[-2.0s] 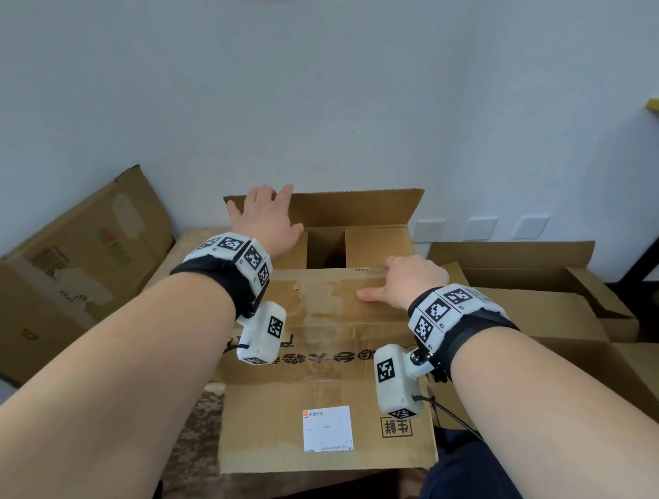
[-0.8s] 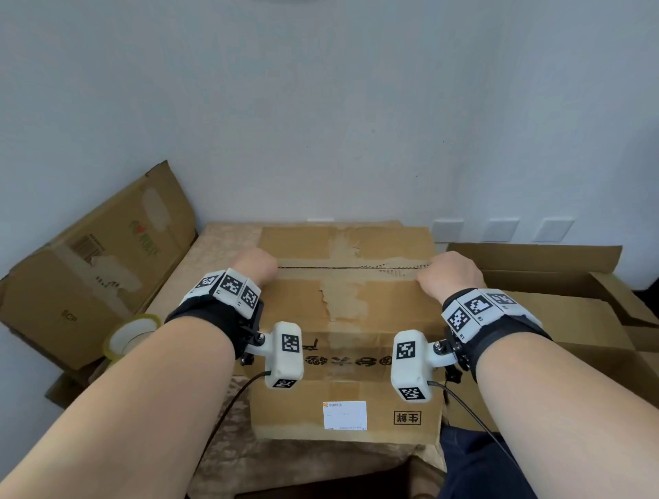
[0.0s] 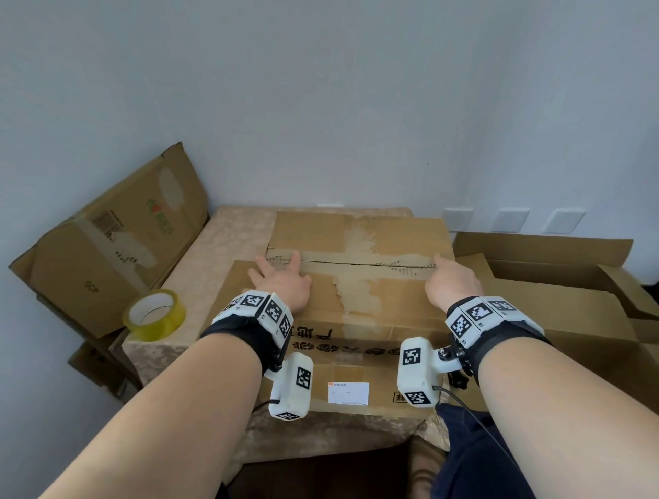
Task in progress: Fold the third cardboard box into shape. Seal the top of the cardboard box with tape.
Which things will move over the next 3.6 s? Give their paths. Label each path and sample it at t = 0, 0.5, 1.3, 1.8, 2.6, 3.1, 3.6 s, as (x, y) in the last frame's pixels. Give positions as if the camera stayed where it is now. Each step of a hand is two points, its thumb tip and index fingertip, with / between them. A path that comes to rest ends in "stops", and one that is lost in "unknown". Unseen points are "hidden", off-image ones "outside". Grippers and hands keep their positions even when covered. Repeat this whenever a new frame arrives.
yellow tape roll: (154, 315) (154, 315) (154, 315) (152, 309) (268, 241) (312, 242) (312, 250)
left hand: (303, 275)/(293, 250) (296, 275)/(286, 251) (239, 278)/(234, 269) (177, 327)/(173, 330) (253, 236)/(250, 227) (291, 235)/(297, 223) (293, 248)/(295, 231)
right hand: (443, 279)/(437, 258) (432, 265)/(431, 245) (364, 270)/(358, 277) (341, 272)/(341, 280) (334, 274)/(341, 256) (323, 263)/(327, 249) (318, 259)/(331, 265)

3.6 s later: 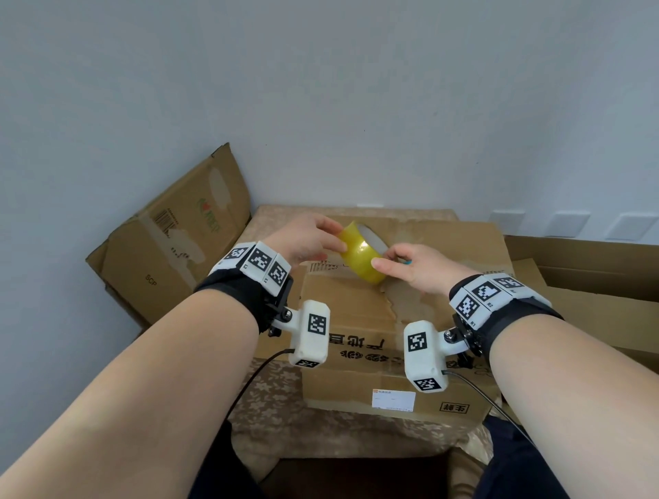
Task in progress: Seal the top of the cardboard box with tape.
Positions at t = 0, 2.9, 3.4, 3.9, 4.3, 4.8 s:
yellow tape roll: (364, 252) (357, 238) (368, 240) (389, 246) (388, 243) (354, 249)
right hand: (370, 262)/(381, 268) (354, 243)/(363, 221) (394, 241)/(372, 215) (393, 230)/(399, 216) (406, 227)/(377, 204) (360, 223)/(335, 214)

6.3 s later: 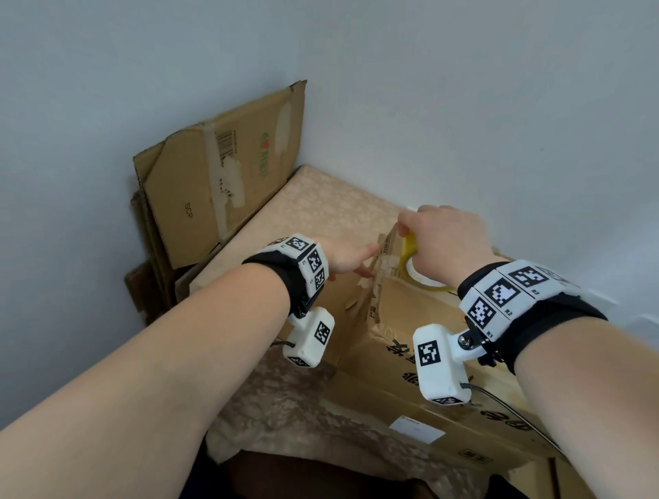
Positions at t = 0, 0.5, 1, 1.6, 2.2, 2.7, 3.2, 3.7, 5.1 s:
brown cardboard box with white label: (438, 319) (438, 319) (438, 319) (439, 330) (427, 333) (431, 332) (437, 334) (436, 329) (396, 314)
yellow tape roll: (416, 262) (416, 263) (419, 262) (446, 257) (503, 281) (530, 294) (532, 299) (530, 295) (463, 263)
left hand: (379, 239)/(372, 268) (377, 223)/(391, 273) (374, 277)/(379, 288) (414, 294)/(413, 245) (398, 303)/(399, 249) (399, 294)/(399, 270) (406, 306)/(399, 269) (420, 290)/(415, 255) (363, 271)/(355, 244)
right hand: (423, 238)/(400, 228) (424, 241)/(401, 228) (430, 241)/(403, 230) (464, 274)/(463, 241) (532, 290)/(530, 268) (564, 304)/(563, 284) (559, 309)/(590, 322) (556, 311)/(582, 322) (503, 274)/(496, 252)

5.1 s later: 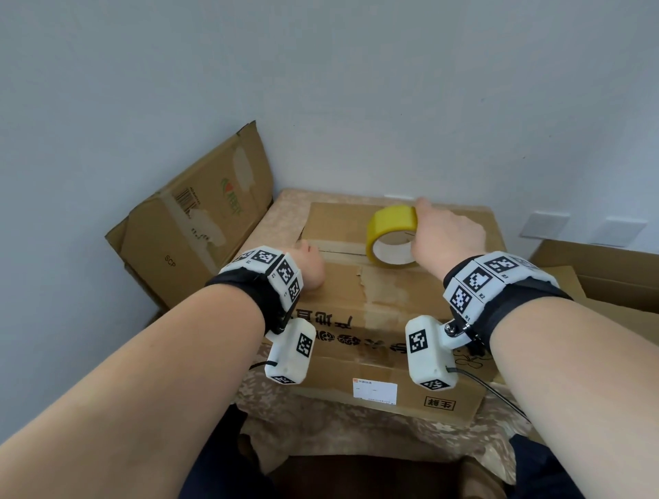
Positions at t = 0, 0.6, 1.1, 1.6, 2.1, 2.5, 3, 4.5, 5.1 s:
brown cardboard box with white label: (386, 298) (395, 297) (396, 294) (397, 293) (398, 293) (400, 293) (403, 294) (391, 296) (395, 299)
yellow tape roll: (393, 236) (405, 232) (406, 230) (403, 228) (392, 232) (396, 230) (437, 230) (469, 237) (483, 233)
left hand: (314, 269)/(308, 247) (339, 323)/(341, 233) (345, 306)/(328, 238) (351, 307)/(328, 244) (360, 299)/(338, 244) (392, 298)/(362, 243) (395, 297)/(348, 263) (396, 289)/(387, 245) (417, 291)/(397, 247)
right hand: (430, 235)/(421, 217) (427, 233)/(431, 230) (427, 227)/(434, 220) (433, 222)/(430, 211) (428, 218)/(414, 209) (433, 221)/(420, 208) (466, 224)/(463, 210) (488, 250)/(487, 241) (519, 234)/(515, 220)

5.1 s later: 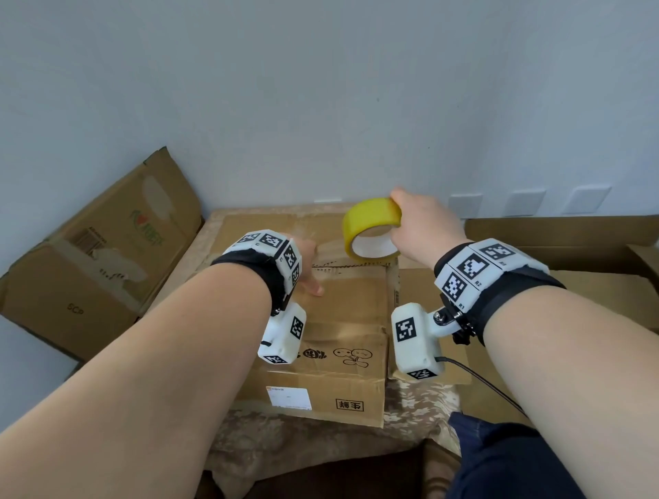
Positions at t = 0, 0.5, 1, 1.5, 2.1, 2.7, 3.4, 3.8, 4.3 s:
brown cardboard box with white label: (309, 306) (312, 303) (323, 310) (335, 310) (332, 315) (328, 314) (296, 306) stops
yellow tape roll: (372, 229) (420, 258) (418, 261) (418, 264) (418, 283) (413, 292) hidden hidden (436, 274)
left hand: (324, 295)/(307, 254) (326, 289)/(320, 244) (390, 285)/(395, 235) (392, 291)/(394, 247) (386, 290)/(391, 251) (387, 289)/(390, 249) (248, 285)/(214, 265) (242, 283)/(205, 262) (282, 285)/(243, 264)
right hand: (402, 225)/(395, 213) (443, 245)/(430, 236) (442, 251)/(429, 236) (449, 255)/(432, 244) (448, 271)/(428, 258) (430, 290)/(402, 261) (353, 283)/(350, 259) (361, 280)/(354, 262) (355, 286)/(357, 257)

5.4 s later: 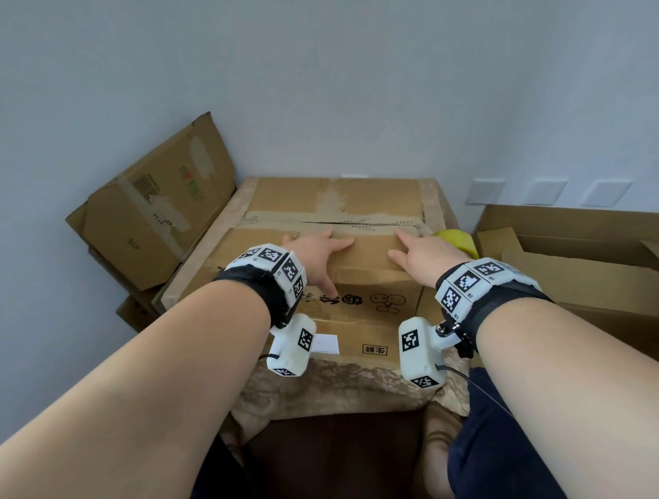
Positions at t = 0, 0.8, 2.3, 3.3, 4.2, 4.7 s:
brown cardboard box with white label: (327, 262) (331, 263) (328, 265) (328, 265) (307, 265) (302, 266)
left hand: (336, 297)/(351, 236) (328, 274)/(346, 256) (360, 213)/(343, 230) (262, 207)/(249, 216) (204, 212)/(232, 232) (202, 215)/(236, 236)
right hand: (390, 248)/(395, 227) (390, 266)/(402, 255) (391, 242)/(370, 234) (386, 242)/(390, 256) (274, 235)/(259, 225) (260, 234)/(261, 230)

